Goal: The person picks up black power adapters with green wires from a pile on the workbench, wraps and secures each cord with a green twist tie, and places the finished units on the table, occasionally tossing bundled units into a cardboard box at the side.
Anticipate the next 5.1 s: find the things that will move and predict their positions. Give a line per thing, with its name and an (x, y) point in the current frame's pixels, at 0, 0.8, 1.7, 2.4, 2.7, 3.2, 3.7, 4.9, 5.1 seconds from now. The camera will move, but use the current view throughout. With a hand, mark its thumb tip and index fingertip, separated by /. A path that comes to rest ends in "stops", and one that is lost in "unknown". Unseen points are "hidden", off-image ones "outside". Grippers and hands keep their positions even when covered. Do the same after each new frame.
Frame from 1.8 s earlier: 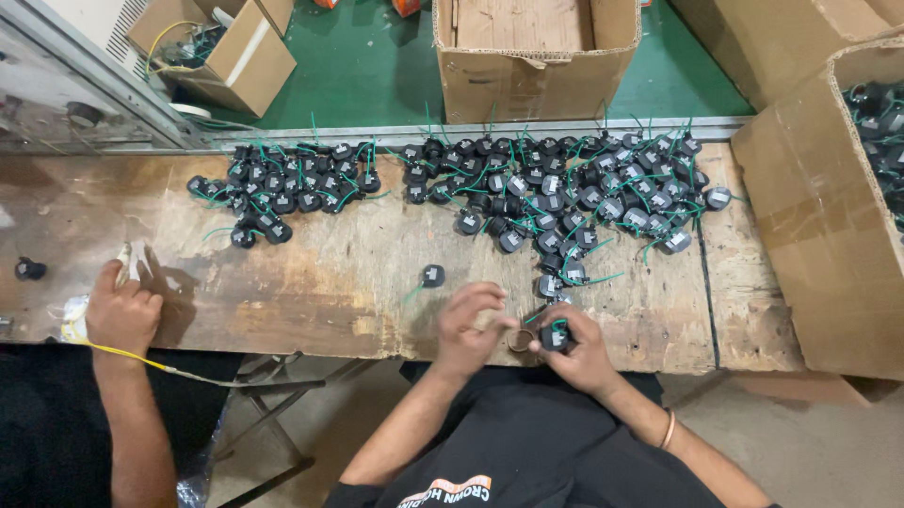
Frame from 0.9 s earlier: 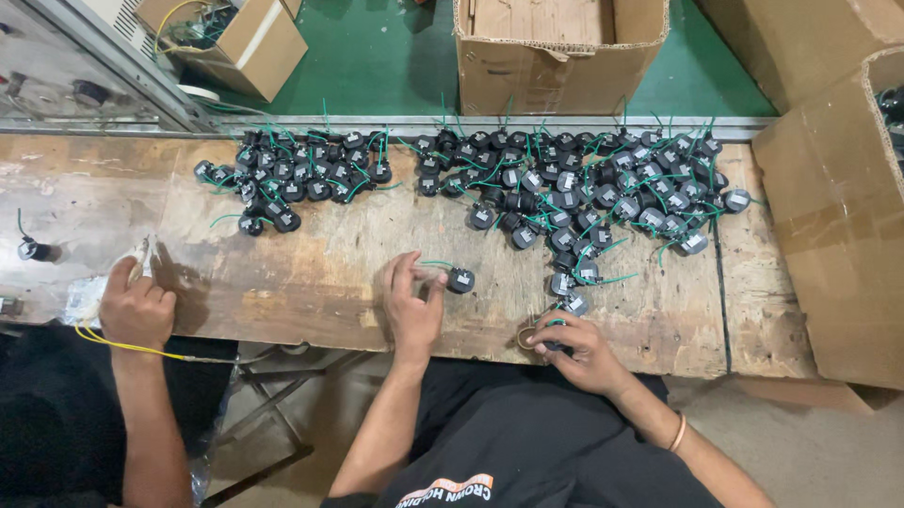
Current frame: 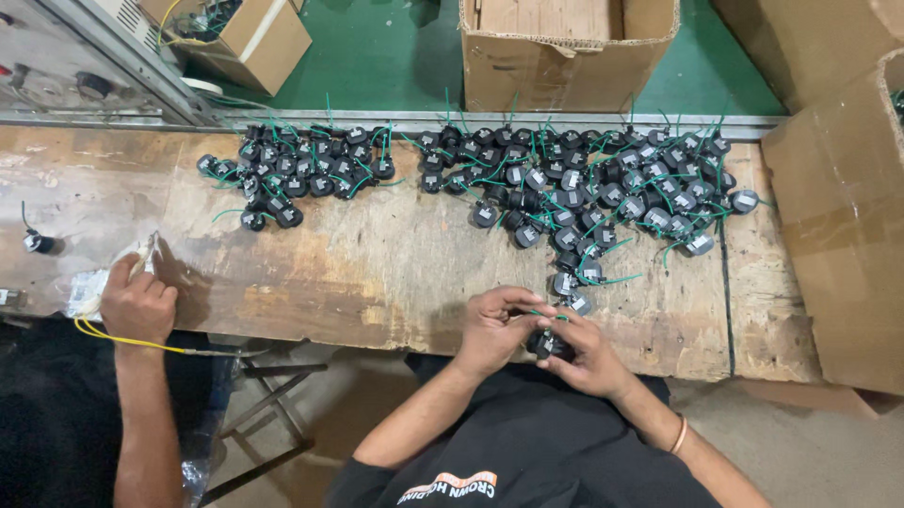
bunch of black adapters with green wires: (555, 343) (562, 336) (565, 344) (573, 350) (580, 338) (574, 349) (569, 350) (577, 317) (578, 321)
black adapter with green wire: (542, 341) (554, 336) (562, 347) hidden hidden hidden hidden hidden hidden
black adapter with green wire: hidden hidden hidden (450, 221) (488, 289) (557, 345) (552, 347) hidden hidden
black adapter with green wire: (484, 214) (484, 214) (484, 214) (484, 214) (484, 214) (484, 214) (484, 214) (536, 314) (553, 326)
left hand: (539, 315)/(535, 298) (548, 331)/(541, 324) (464, 235)/(450, 210) (457, 221)/(451, 212) (491, 273)/(497, 262) (550, 336)/(561, 326) (551, 326)/(541, 309) (524, 290)/(528, 282) (553, 309)/(556, 300)
right hand: (543, 361)/(542, 318) (544, 343)/(550, 322) (550, 364)/(550, 331) (540, 358)/(559, 348) (560, 355)/(548, 316) (542, 361)/(551, 322) (545, 361)/(544, 331) (576, 334)/(565, 299) (564, 339)/(563, 304)

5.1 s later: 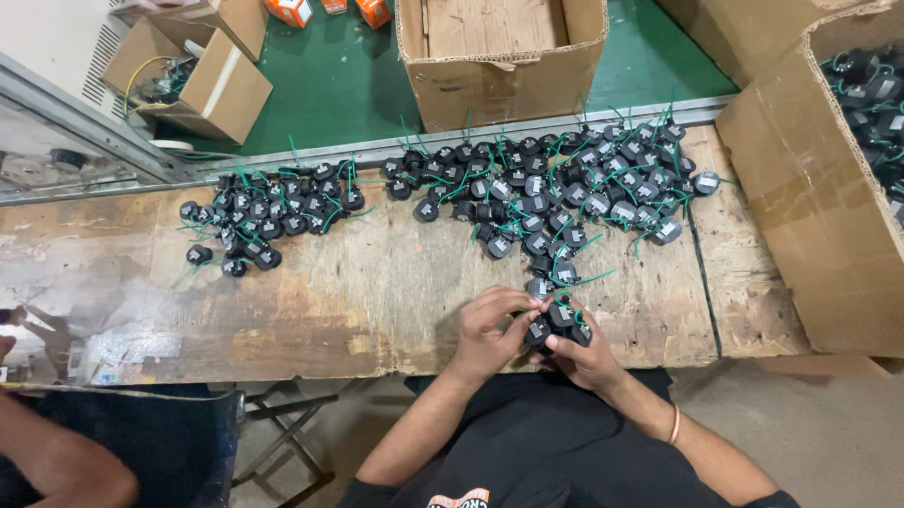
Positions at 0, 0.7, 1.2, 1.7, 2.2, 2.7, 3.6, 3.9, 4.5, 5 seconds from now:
bunch of black adapters with green wires: (561, 323) (567, 323) (563, 326) (568, 321) (563, 321) (565, 324) (588, 306) (568, 320) (575, 322) (559, 318)
black adapter with green wire: hidden (472, 212) (472, 212) (446, 238) (552, 306) (539, 314) hidden hidden hidden hidden
black adapter with green wire: hidden (487, 242) (487, 242) (487, 242) (487, 242) (487, 242) (458, 264) (446, 305) hidden hidden
left hand: (532, 315)/(534, 306) (477, 262)/(469, 246) (480, 248)/(466, 217) (432, 231)/(428, 225) (534, 308)/(531, 303) (545, 326)/(537, 305) (481, 261)/(482, 249) (468, 268)/(473, 258) (556, 332)/(564, 317) (363, 359)/(272, 369)
right hand: (551, 342)/(547, 307) (569, 342)/(560, 308) (568, 342)/(555, 312) (575, 336)/(562, 304) (550, 348)/(556, 302) (548, 345)/(560, 307) (603, 321)/(590, 283) (576, 334)/(564, 278) (566, 338)/(559, 285) (563, 341)/(558, 287)

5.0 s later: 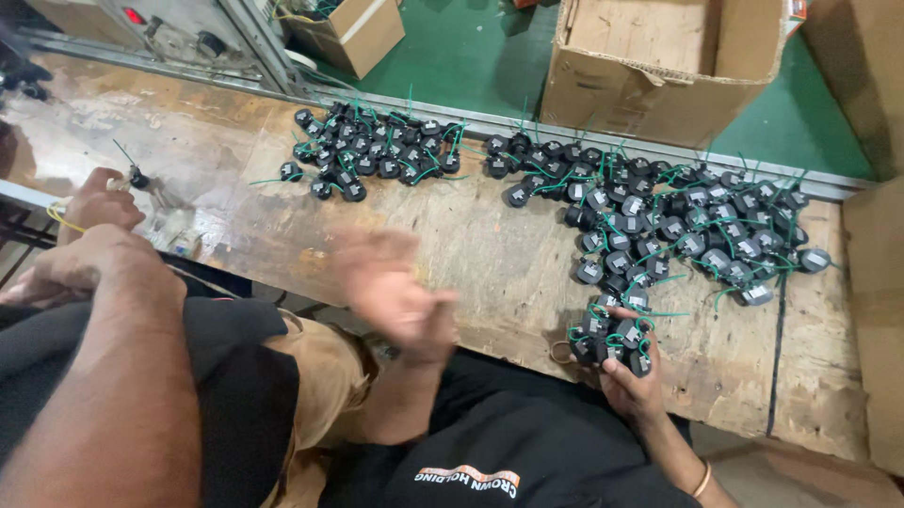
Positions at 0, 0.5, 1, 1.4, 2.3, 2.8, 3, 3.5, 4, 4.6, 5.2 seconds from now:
bunch of black adapters with green wires: (610, 341) (593, 343) (592, 346) (601, 347) hidden hidden hidden hidden hidden hidden hidden
black adapter with green wire: (589, 271) (589, 271) (589, 271) (589, 271) (589, 271) (589, 271) (589, 271) (594, 273) (584, 272) (515, 270) (578, 364)
left hand: (441, 309)/(354, 289) (389, 292)/(415, 202) (566, 282)/(761, 270) (541, 282)/(531, 240) (525, 280)/(521, 259) (519, 280)/(517, 263) (518, 281)/(517, 264) (597, 323)/(615, 297) (578, 308)/(593, 287) (540, 276)/(537, 258) (561, 345)/(577, 347)
right hand: (608, 364)/(618, 312) (583, 366)/(589, 314) (577, 369)/(593, 317) (594, 371)/(600, 318) outside outside outside (588, 415)/(566, 373) (582, 357)/(582, 334) (560, 371)/(561, 335) (558, 383)/(561, 356)

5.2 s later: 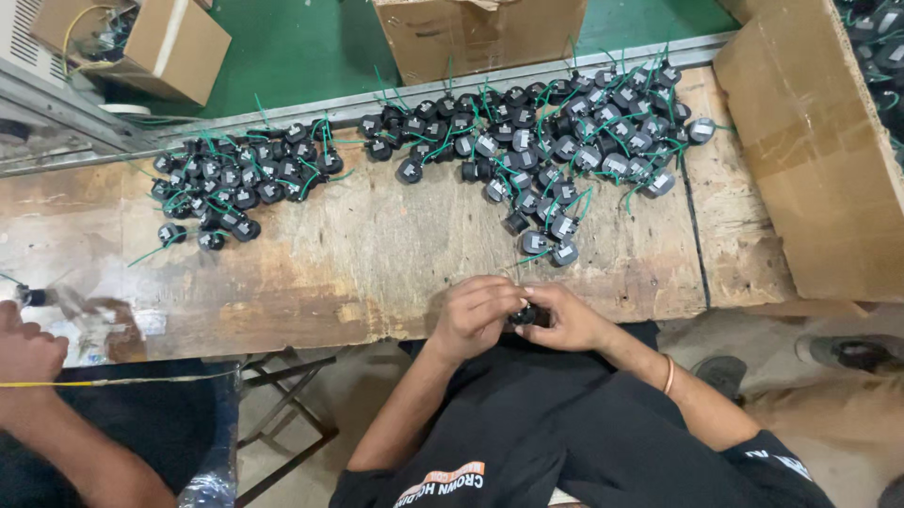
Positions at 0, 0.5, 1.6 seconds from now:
black adapter with green wire: (496, 189) (496, 189) (502, 210)
left hand: (504, 301)/(516, 299) (511, 313)/(510, 305) (504, 226)/(483, 196)
right hand: (520, 332)/(513, 306) (515, 327)/(502, 307) (521, 311)/(503, 283)

